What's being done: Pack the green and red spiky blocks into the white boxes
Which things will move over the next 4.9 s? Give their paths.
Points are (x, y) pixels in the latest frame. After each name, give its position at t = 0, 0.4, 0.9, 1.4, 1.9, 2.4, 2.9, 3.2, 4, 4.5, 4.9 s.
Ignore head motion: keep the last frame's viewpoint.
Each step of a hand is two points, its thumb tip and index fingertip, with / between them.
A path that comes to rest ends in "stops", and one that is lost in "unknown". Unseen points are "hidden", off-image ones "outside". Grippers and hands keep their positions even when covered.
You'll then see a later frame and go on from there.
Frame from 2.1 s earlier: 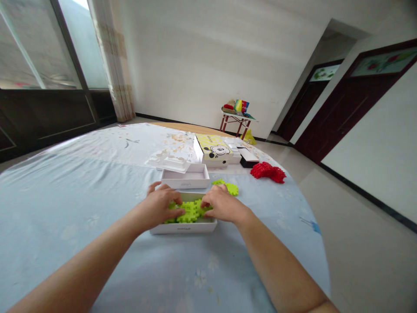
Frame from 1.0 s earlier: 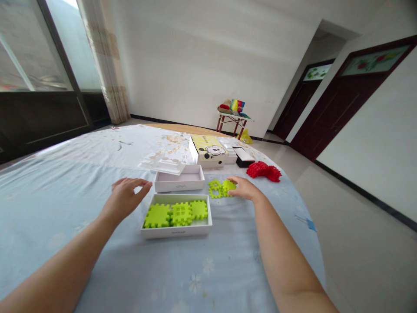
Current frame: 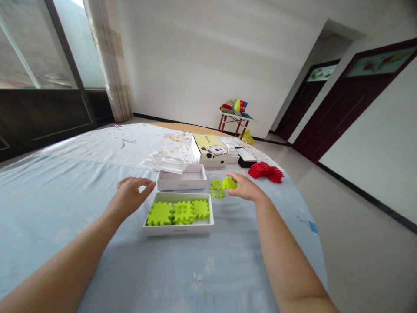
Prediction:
stack of solid green spiky blocks: (229, 183) (202, 203) (201, 205) stops
green open-frame spiky blocks: (217, 189) (217, 189) (217, 189) (217, 189) (218, 187) (216, 188) (217, 190) (220, 185) (215, 176) (172, 198) (172, 198)
right hand: (227, 193)/(225, 175) (204, 215)/(193, 191) (204, 215)/(195, 197) (213, 193)/(208, 184) (218, 189)/(219, 181) (212, 196)/(218, 183) (213, 198)/(216, 186) (221, 190)/(220, 184) (218, 179)/(214, 171) (175, 196)/(170, 186) (183, 175)/(182, 167)

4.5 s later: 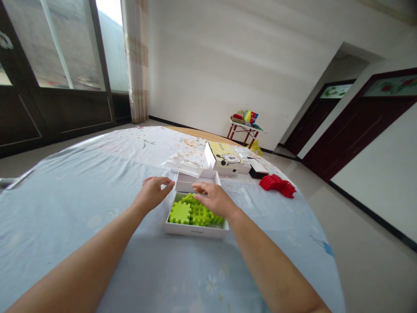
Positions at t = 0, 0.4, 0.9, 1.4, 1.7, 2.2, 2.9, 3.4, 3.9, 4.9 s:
white phone box: (197, 223) (197, 223) (197, 223) (197, 223) (197, 223) (197, 223) (197, 223) (196, 229) (196, 228) (250, 195)
white molded insert tray: (184, 167) (184, 167) (183, 167) (186, 194) (195, 206) (198, 208) (199, 209) (198, 210) (199, 209) (252, 183)
left hand: (176, 183)/(173, 188) (171, 183)/(170, 188) (171, 184)/(169, 188) (168, 192)/(170, 192) (171, 186)/(170, 190) (175, 182)/(174, 187) (184, 193)/(183, 197) (183, 187)/(185, 195) (175, 181)/(177, 188) (177, 188)/(175, 189)
right hand: (195, 197)/(190, 187) (201, 178)/(200, 170) (195, 172)/(194, 162) (212, 202)/(204, 186) (218, 213)/(209, 198) (222, 217)/(213, 201) (224, 219)/(213, 204) (225, 235)/(218, 190) (228, 242)/(217, 195) (270, 206)/(266, 179)

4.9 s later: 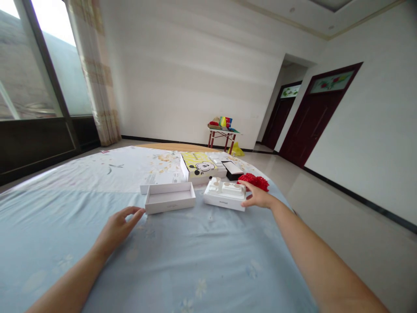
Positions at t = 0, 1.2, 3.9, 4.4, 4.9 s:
white phone box: (225, 201) (218, 192) stops
white molded insert tray: (225, 189) (217, 183) stops
open white rectangular box: (170, 197) (170, 199) (171, 219) stops
pile of red spiky blocks: (256, 182) (256, 182) (252, 181) (254, 187) (254, 211)
right hand: (244, 207)/(239, 182) (186, 206)/(181, 200) (254, 173)/(253, 177) (257, 180)/(255, 183) (261, 202)/(256, 204)

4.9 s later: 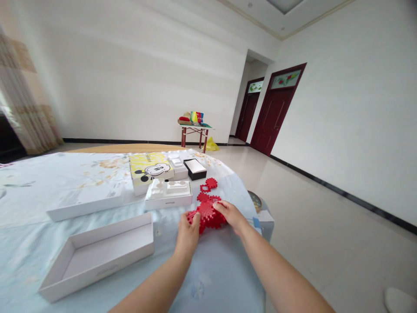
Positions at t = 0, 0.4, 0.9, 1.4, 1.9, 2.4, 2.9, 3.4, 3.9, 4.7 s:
open white rectangular box: (104, 253) (104, 253) (104, 253) (104, 253) (104, 253) (104, 253) (104, 253) (104, 253) (101, 248) (88, 259)
pile of red spiky blocks: (208, 216) (181, 234) (186, 227) (190, 226) (187, 234) (178, 250) (159, 270) stops
right hand: (214, 204)/(212, 206) (191, 219)/(193, 218) (205, 193)/(205, 191) (200, 187)/(205, 185) (197, 212)/(197, 207) unknown

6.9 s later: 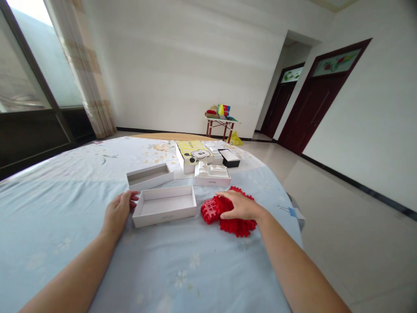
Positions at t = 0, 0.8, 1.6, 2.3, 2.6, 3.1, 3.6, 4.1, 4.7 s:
open white rectangular box: (165, 205) (165, 206) (168, 208) (168, 215) (168, 217) (169, 210) (169, 209) (168, 209) (168, 216)
stack of solid red spiky blocks: (223, 205) (212, 210) (182, 195) (154, 210) (152, 215) stops
stack of red lattice spiky blocks: (209, 210) (209, 210) (209, 210) (209, 210) (209, 210) (209, 210) (212, 212) (212, 211) (166, 201)
left hand: (132, 193)/(138, 194) (134, 190)/(143, 193) (146, 194)/(150, 193) (143, 193)/(153, 195) (148, 196)/(153, 197) stops
right hand: (224, 218)/(216, 193) (216, 221)/(201, 202) (179, 209)/(176, 184) (151, 216)/(150, 203) (157, 211)/(151, 212) (187, 190)/(184, 183) (215, 226)/(206, 201) (214, 221)/(206, 199) (167, 216)/(160, 189)

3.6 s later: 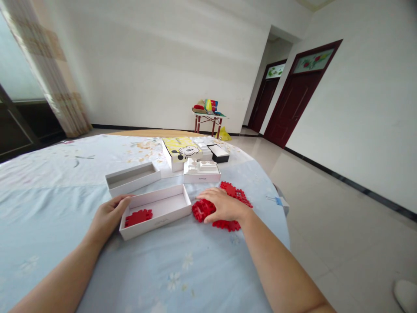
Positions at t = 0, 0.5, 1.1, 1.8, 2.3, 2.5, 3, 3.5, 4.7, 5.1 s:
stack of red lattice spiky blocks: (203, 210) (203, 208) (151, 203) (138, 214) stops
right hand: (207, 224)/(197, 199) (205, 219)/(196, 197) (154, 219)/(145, 191) (137, 224)/(131, 210) (209, 183)/(206, 177) (224, 189)/(223, 181) (224, 199)/(213, 188) (220, 200)/(210, 194) (219, 212)/(213, 196) (216, 203)/(212, 191)

